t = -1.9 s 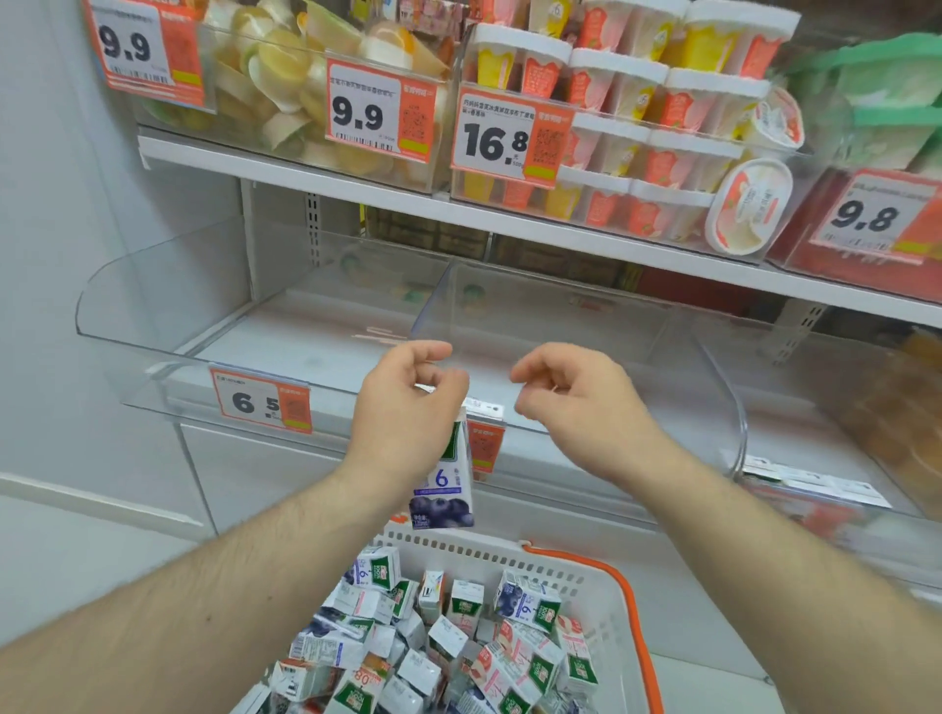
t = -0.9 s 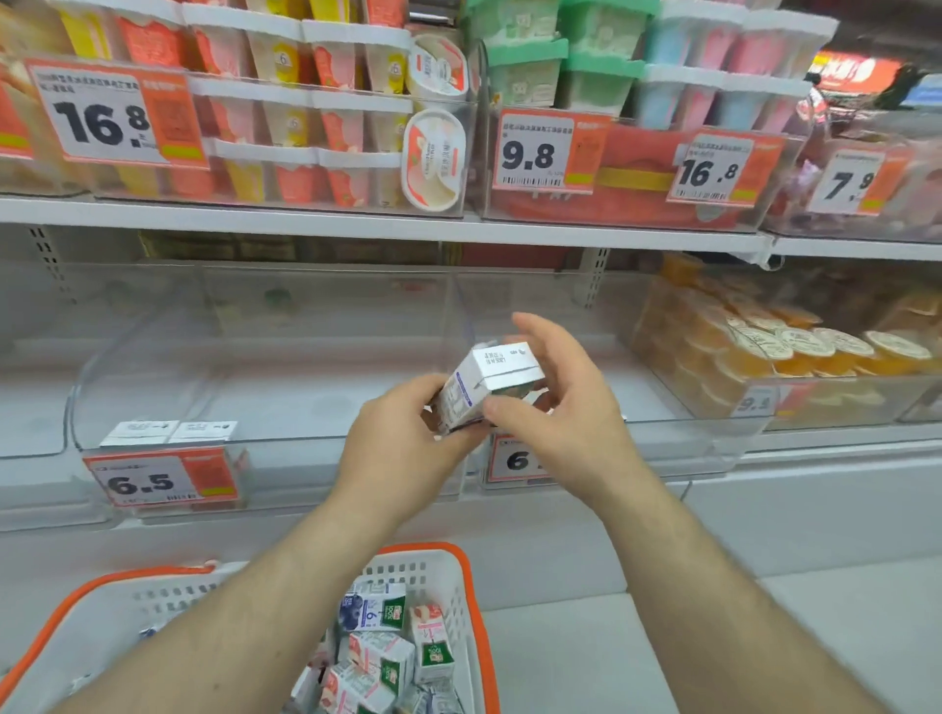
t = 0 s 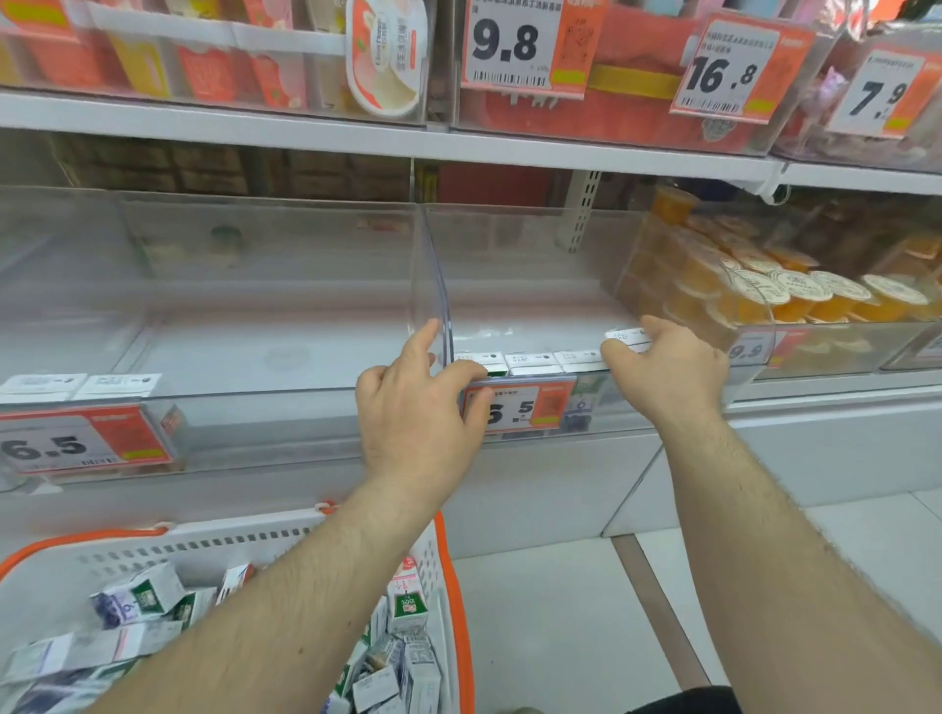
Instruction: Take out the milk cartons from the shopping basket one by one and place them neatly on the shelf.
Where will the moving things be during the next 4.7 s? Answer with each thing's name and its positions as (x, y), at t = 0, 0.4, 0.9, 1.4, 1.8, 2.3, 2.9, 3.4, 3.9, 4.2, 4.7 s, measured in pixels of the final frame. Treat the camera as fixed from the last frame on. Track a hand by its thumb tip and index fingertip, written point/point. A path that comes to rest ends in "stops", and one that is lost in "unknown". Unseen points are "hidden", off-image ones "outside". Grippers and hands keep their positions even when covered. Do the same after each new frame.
white and green carton with purple grapes: (630, 350) (619, 399) (622, 391) stops
white and green carton with purple grapes: hidden hidden hidden hidden hidden (273, 530) (273, 573) (263, 520) (595, 351) (714, 303) (663, 397)
white and green carton with purple grapes: hidden hidden hidden hidden hidden (219, 623) (166, 703) (262, 612) (343, 536) (386, 496) (384, 494)
left hand: (483, 399)/(477, 384) (482, 386)/(474, 370) (371, 492)/(366, 444) outside outside (207, 588)/(219, 541) (270, 582)/(248, 519) (317, 538)/(292, 483) (512, 414)/(496, 316) (494, 445)/(497, 351) (490, 446)/(491, 355)
right hand: (612, 333)/(632, 327) (625, 356)/(621, 375) (419, 446)/(423, 426) (397, 699)/(405, 664) (382, 669)/(399, 641) (320, 494)/(313, 507) (321, 583)/(279, 436) (320, 494)/(325, 390) (600, 346)/(594, 311) (710, 300)/(748, 247) (666, 335)/(651, 341)

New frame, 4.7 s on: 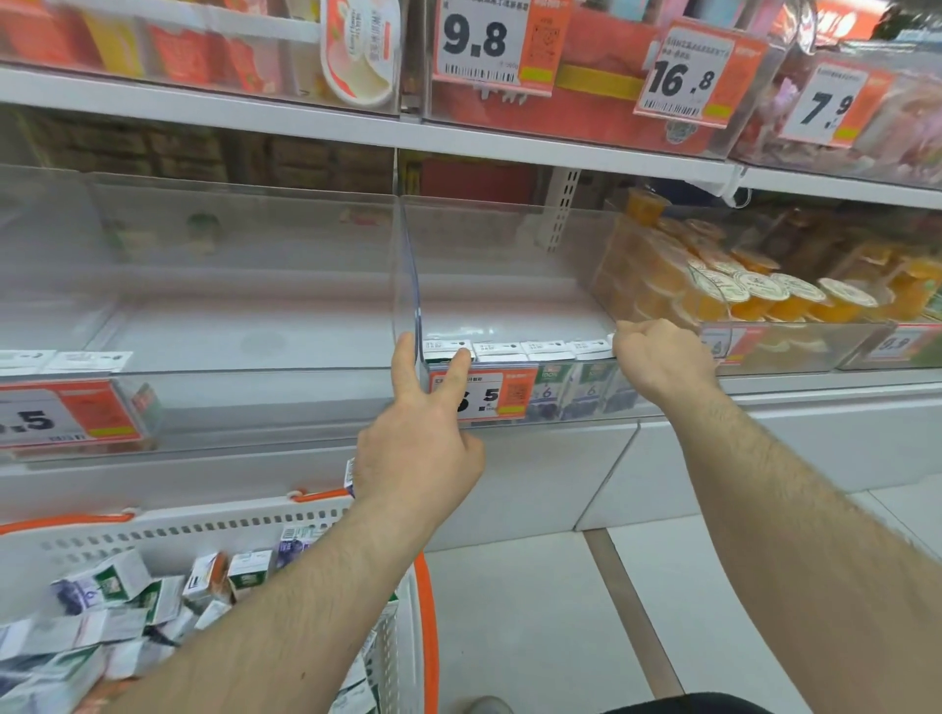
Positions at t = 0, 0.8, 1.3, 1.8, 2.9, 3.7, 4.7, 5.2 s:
white and green carton with purple grapes: (352, 476) (329, 477) (316, 525) (315, 508) (693, 289) (665, 388) (643, 407) (643, 407)
left hand: (457, 431)/(460, 342) (449, 432)/(462, 337) (348, 411)/(345, 432) (290, 452)/(329, 399) (474, 423)/(488, 331) (455, 419)/(490, 327) (306, 508)/(293, 421) (228, 690)/(244, 662)
right hand: (631, 328)/(617, 335) (601, 317)/(623, 326) (405, 371)/(387, 404) (337, 522)/(329, 442) (684, 273)/(715, 248) (664, 337)/(669, 356) (356, 505)/(362, 493) (331, 603)/(331, 581)

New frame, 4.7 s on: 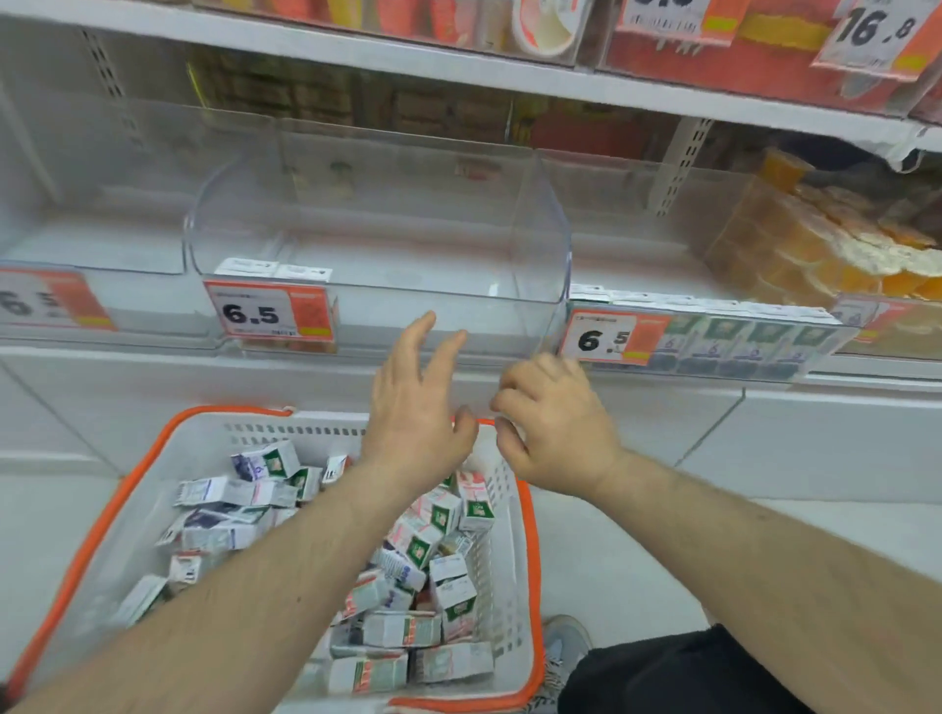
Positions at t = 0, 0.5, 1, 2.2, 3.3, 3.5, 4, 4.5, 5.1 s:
white and green carton with pink peach: (436, 511) (436, 511) (431, 499) (432, 385) (145, 243) (9, 195) outside outside outside
white and green carton with orange picture: hidden hidden hidden (308, 472) (112, 378) (15, 356) outside outside outside
left hand: (460, 413)/(455, 339) (368, 555)/(376, 538) (386, 590)/(387, 555) (366, 405)/(382, 385) (191, 296)/(199, 279) (74, 235)/(104, 258) outside/(8, 245) outside outside
right hand: (504, 414)/(507, 407) (446, 506)/(443, 490) (437, 513)/(446, 490) (470, 382)/(457, 352) (176, 266)/(171, 170) (37, 162)/(63, 105) outside (8, 246)/(18, 215) outside

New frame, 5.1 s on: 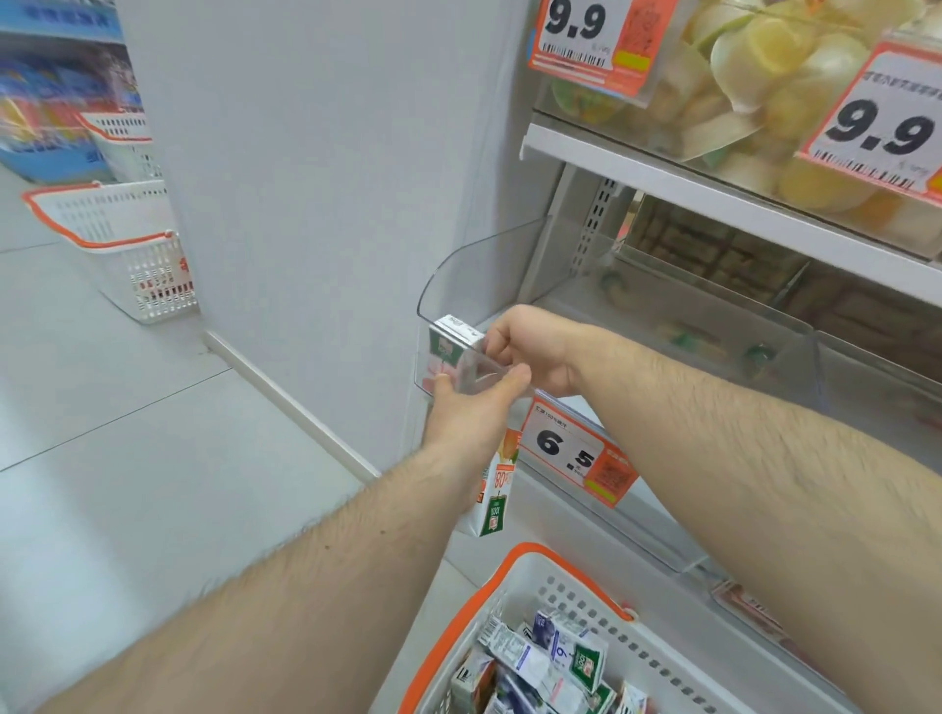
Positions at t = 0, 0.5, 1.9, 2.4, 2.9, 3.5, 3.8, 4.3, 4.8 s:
white and green carton with orange picture: (495, 486) (496, 485) (804, 602) outside outside outside outside outside (925, 669)
left hand: (543, 360)/(466, 359) (535, 356)/(465, 357) (803, 472)/(824, 502) outside outside (819, 573)/(849, 566) (795, 560)/(814, 529) (816, 597)/(806, 531) (819, 596)/(795, 526)
right hand: (491, 365)/(464, 367) (469, 325)/(462, 362) (817, 674)/(860, 636) outside outside outside outside outside outside

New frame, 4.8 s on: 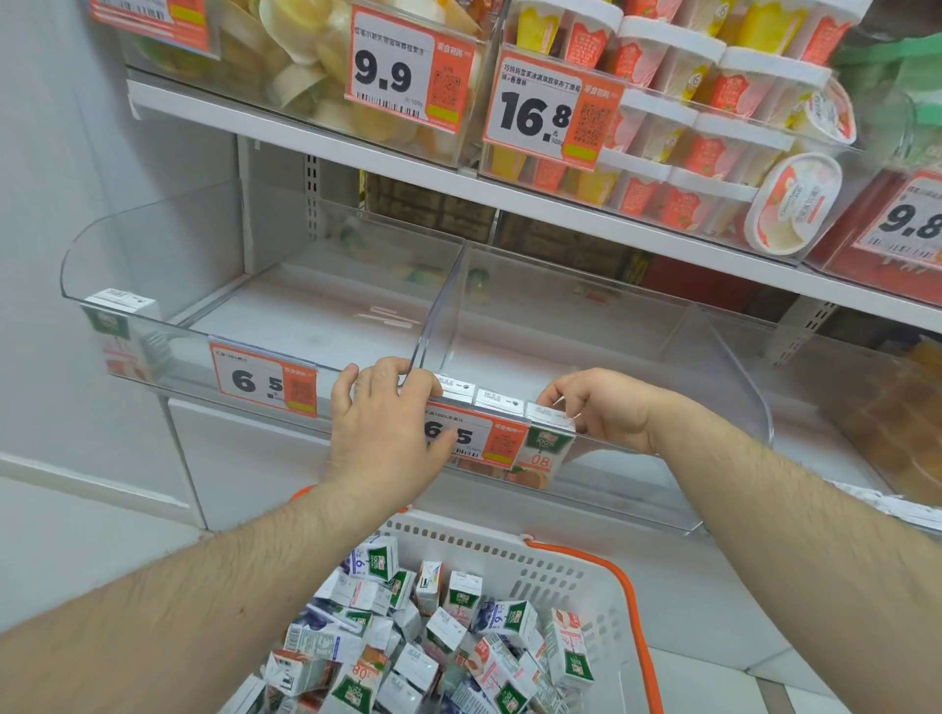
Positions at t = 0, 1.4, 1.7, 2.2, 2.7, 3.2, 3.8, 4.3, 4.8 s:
white and green carton with pink peach: (499, 677) (499, 677) (499, 677) (502, 667) (517, 573) (495, 481) (425, 417) (294, 361) (253, 302)
white and green carton with orange picture: (353, 686) (353, 686) (360, 683) (370, 678) (429, 552) (363, 482) (306, 475) (163, 481) (183, 458)
left hand: (456, 421)/(435, 380) (404, 603)/(410, 593) outside/(380, 651) (373, 712)/(355, 661) (439, 539)/(403, 496) (371, 408)/(408, 424) (389, 464)/(409, 395) (323, 403)/(329, 355) (213, 390)/(171, 350)
right hand: (577, 422)/(543, 422) (540, 562)/(534, 584) (523, 658)/(521, 656) (504, 701)/(516, 684) (517, 591)/(524, 562) (497, 494)/(518, 426) (398, 449)/(441, 356) (292, 385)/(276, 322) (252, 290)/(263, 279)

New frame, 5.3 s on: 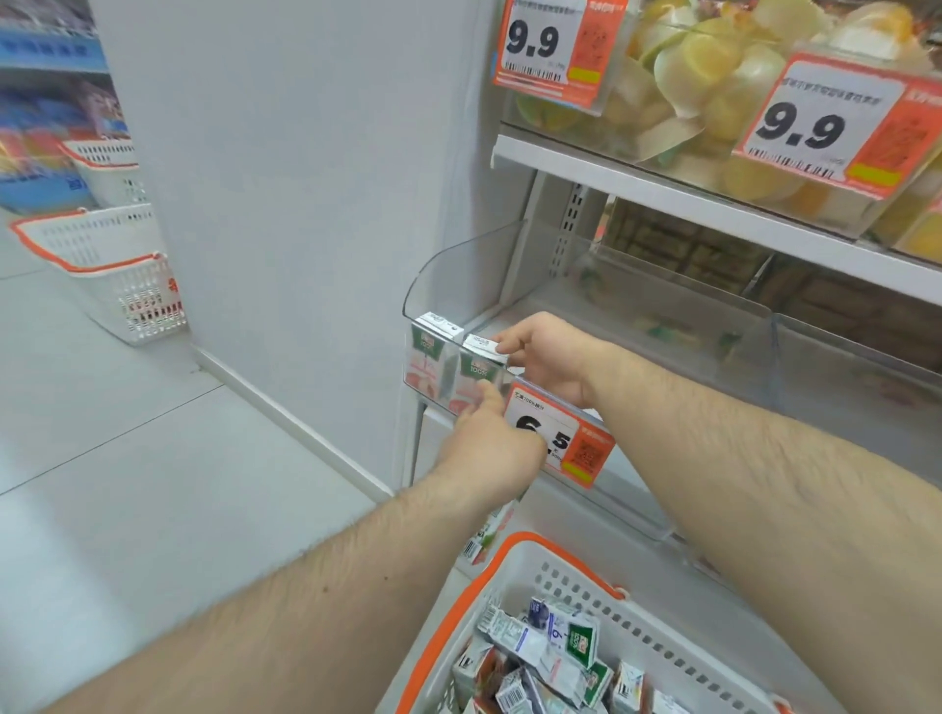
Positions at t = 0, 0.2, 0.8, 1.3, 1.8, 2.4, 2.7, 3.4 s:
white and green carton with orange picture: (484, 536) (489, 530) (568, 493) (894, 663) outside outside outside outside
left hand: (536, 445)/(488, 365) (524, 440)/(478, 367) (573, 412)/(594, 399) (864, 504)/(931, 523) outside (850, 641)/(921, 542) (814, 632)/(912, 540) (847, 695)/(941, 607)
right hand: (492, 365)/(471, 366) (489, 363)/(470, 366) (630, 383)/(625, 382) (837, 670)/(894, 615) outside outside outside outside

